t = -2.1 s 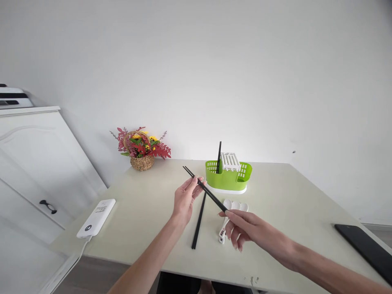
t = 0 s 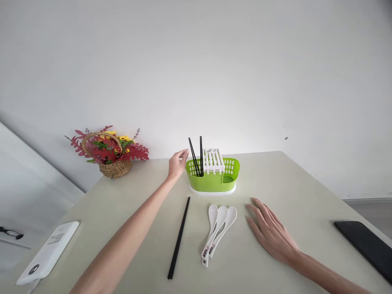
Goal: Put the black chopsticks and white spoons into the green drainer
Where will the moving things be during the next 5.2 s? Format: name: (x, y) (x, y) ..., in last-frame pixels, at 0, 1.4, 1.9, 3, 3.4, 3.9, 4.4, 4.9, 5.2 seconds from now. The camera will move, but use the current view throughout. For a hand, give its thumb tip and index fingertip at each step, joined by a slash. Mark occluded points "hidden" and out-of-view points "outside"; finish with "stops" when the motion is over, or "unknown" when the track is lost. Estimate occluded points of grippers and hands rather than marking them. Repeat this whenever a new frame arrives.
pair of black chopsticks: (194, 158) (196, 171) (194, 165) (196, 158) (198, 160) stops
pair of black chopsticks: (179, 237) (179, 237) (179, 237) (179, 237) (179, 237) (185, 217) (175, 214) (175, 212) (150, 167)
left hand: (189, 152)/(189, 152) (209, 178)/(202, 166) (196, 166)/(196, 168) (198, 149)/(196, 150) (186, 197)/(180, 195) (178, 240)/(182, 235) (172, 214)/(175, 211) (162, 205)/(169, 203) (142, 163)/(146, 161)
right hand: (250, 221)/(247, 207) (251, 222)/(247, 208) (251, 222)/(247, 208) (250, 222)/(246, 207) (251, 223)/(247, 210) (253, 226)/(248, 214) (212, 234)/(208, 226) (196, 242)/(196, 250) (248, 223)/(243, 215)

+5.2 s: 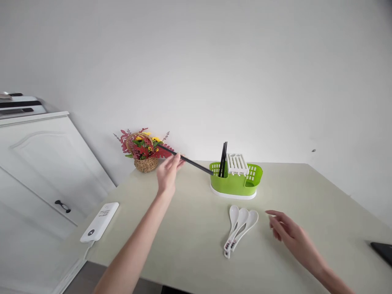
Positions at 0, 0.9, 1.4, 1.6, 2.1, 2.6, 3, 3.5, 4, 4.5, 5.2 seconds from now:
pair of black chopsticks: (186, 159) (218, 159) hidden hidden hidden hidden hidden hidden hidden hidden hidden
white spoon: (247, 227) (247, 227) (247, 227) (245, 230) (245, 186) (216, 172) (220, 178) stops
white spoon: (238, 226) (238, 226) (238, 226) (238, 226) (238, 226) (238, 226) (238, 226) (238, 226) (241, 228) (219, 149) (211, 173)
left hand: (182, 154)/(182, 155) (206, 158)/(206, 158) (184, 197)/(185, 201) (182, 203)/(184, 208) (180, 207)/(183, 212) stops
right hand: (270, 220)/(265, 215) (273, 223)/(271, 222) (255, 208)/(259, 223) (253, 213)/(256, 222) (267, 174)/(267, 178) (225, 170)/(219, 171) (228, 181)/(222, 176) (249, 214)/(248, 212) (248, 213)/(252, 218) (232, 145)/(230, 143) (221, 173)/(218, 176)

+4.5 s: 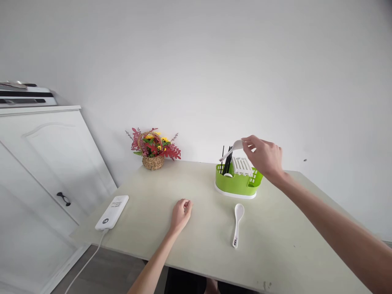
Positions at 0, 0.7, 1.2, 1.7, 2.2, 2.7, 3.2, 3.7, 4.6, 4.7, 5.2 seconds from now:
white spoon: (233, 149) (220, 171) stops
white spoon: (238, 222) (238, 222) (238, 222) (238, 222) (230, 223) (209, 169) (208, 163) (213, 168) (219, 164) stops
right hand: (244, 145)/(242, 144) (228, 171)/(225, 174) (226, 179)/(223, 173) (257, 211)/(235, 207) (240, 214)/(232, 213) (205, 175)/(200, 179) (211, 161)/(210, 162) (215, 162)/(212, 162) (224, 161)/(222, 160) (218, 161)/(219, 159) (215, 165)/(217, 162)

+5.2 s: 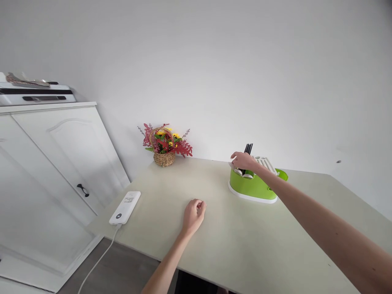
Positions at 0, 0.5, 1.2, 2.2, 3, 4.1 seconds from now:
green utensil drainer: (254, 185) (255, 185) (273, 180) hidden (307, 181) (307, 181)
white spoon: (233, 161) (283, 161) stops
right hand: (230, 162)/(232, 159) (242, 165)/(237, 162) (271, 166)/(260, 163) unknown

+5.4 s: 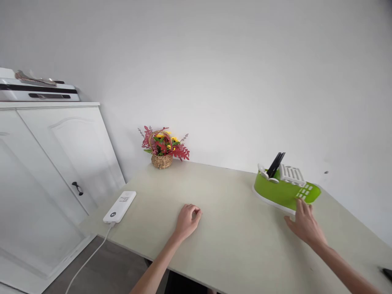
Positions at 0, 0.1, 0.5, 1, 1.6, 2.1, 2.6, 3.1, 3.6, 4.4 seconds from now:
green utensil drainer: (285, 189) (276, 189) (242, 192) (238, 194) stops
bunch of black chopsticks: (276, 165) (276, 165) (276, 165) (276, 165) (227, 166) (177, 170) (156, 206) (160, 215) stops
left hand: (201, 211)/(201, 216) (200, 211)/(200, 216) (199, 208)/(200, 213) (224, 159)/(218, 157) (223, 150)/(224, 155) (171, 144)/(174, 146) (170, 179)/(169, 182) (173, 188)/(173, 187) (179, 191)/(178, 184) (225, 167)/(224, 176)
right hand: (286, 213)/(296, 197) (277, 212)/(286, 196) (250, 218)/(253, 197) (271, 236)/(272, 216) (270, 235)/(269, 219) (269, 237)/(267, 224) (271, 240)/(269, 227) (271, 240)/(269, 227) (271, 240)/(268, 226) (270, 238)/(266, 224)

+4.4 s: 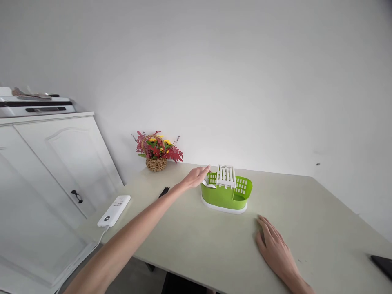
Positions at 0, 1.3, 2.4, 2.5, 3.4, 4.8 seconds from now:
green utensil drainer: (226, 192) (226, 192) (226, 192) (226, 192) (226, 192) (189, 172)
bunch of white spoons: hidden (204, 172) (174, 207) (173, 208) (173, 206) (174, 203)
left hand: (210, 167)/(211, 176) (208, 164)/(206, 165) (182, 202)/(177, 199) (183, 203)/(178, 199) (184, 195)/(181, 192) (186, 165)/(188, 157)

